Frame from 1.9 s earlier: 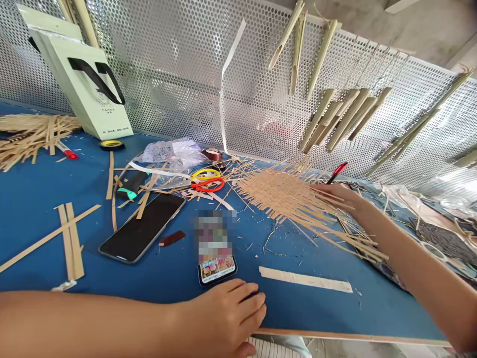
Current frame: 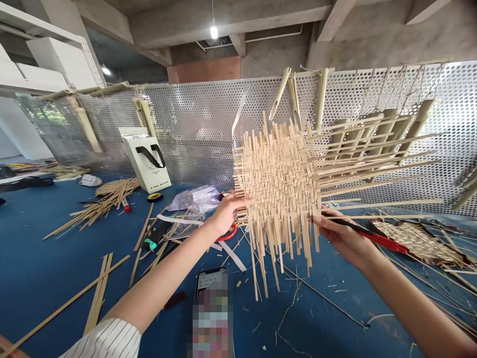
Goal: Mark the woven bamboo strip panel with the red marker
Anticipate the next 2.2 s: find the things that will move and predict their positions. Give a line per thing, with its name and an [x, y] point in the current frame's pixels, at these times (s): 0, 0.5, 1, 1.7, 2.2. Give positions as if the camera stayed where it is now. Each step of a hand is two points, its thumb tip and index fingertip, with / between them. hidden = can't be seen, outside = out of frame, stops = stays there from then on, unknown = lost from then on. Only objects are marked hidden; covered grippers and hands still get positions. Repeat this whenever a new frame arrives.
woven bamboo strip panel: [280, 181] [280, 177] [281, 175] [278, 175] [291, 168]
left hand: [254, 202]/[251, 198] [257, 206]/[257, 201] [245, 191]/[248, 188] [226, 175]/[229, 172] [230, 190]/[227, 188]

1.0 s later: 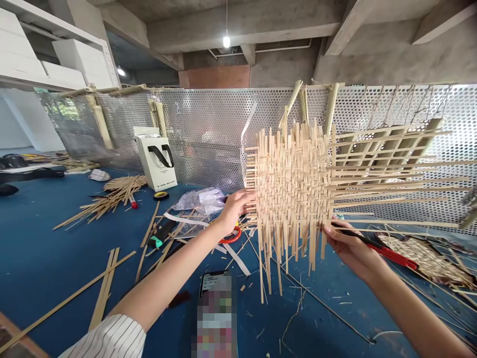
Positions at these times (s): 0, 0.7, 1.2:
woven bamboo strip panel: [292, 182] [290, 182] [301, 176]
left hand: [256, 195]/[258, 193] [241, 179]/[242, 175] [241, 193]/[237, 191]

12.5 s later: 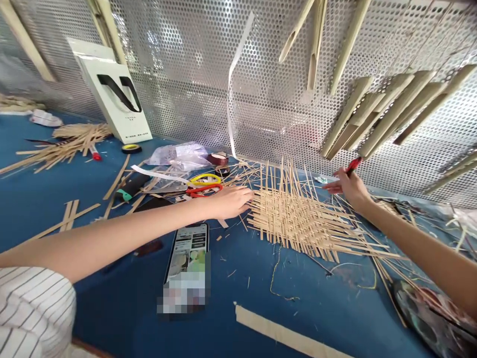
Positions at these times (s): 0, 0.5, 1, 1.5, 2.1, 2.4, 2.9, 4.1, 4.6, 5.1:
red marker pen: hidden [312, 195] [288, 198] [287, 198] [283, 197] [294, 200] [286, 201] [280, 202] [282, 203] [281, 206]
left hand: [252, 208]/[255, 202] [262, 230]/[265, 211] [257, 233]/[258, 208] [257, 234]/[256, 207] [254, 231]/[255, 209] [251, 234]/[256, 210] [249, 240]/[254, 211] [249, 239]/[253, 205] [250, 233]/[254, 203] unknown

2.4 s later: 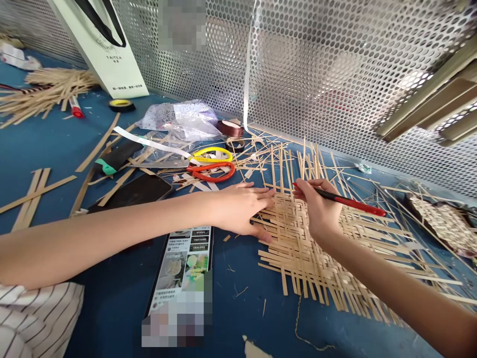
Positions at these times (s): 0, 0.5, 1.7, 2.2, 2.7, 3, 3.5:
red marker pen: [341, 200] [326, 199] [318, 199] [323, 202] [321, 207] [322, 207] [325, 215]
left hand: [273, 243]/[277, 204] [268, 251]/[274, 206] [268, 249]/[275, 197] [272, 243]/[277, 194] unknown
right hand: [298, 181]/[304, 187] [291, 188]/[296, 196] [280, 190]/[288, 199] [279, 198]/[288, 206] [281, 195]/[287, 205] [280, 199]/[287, 208] [279, 208]/[289, 219]

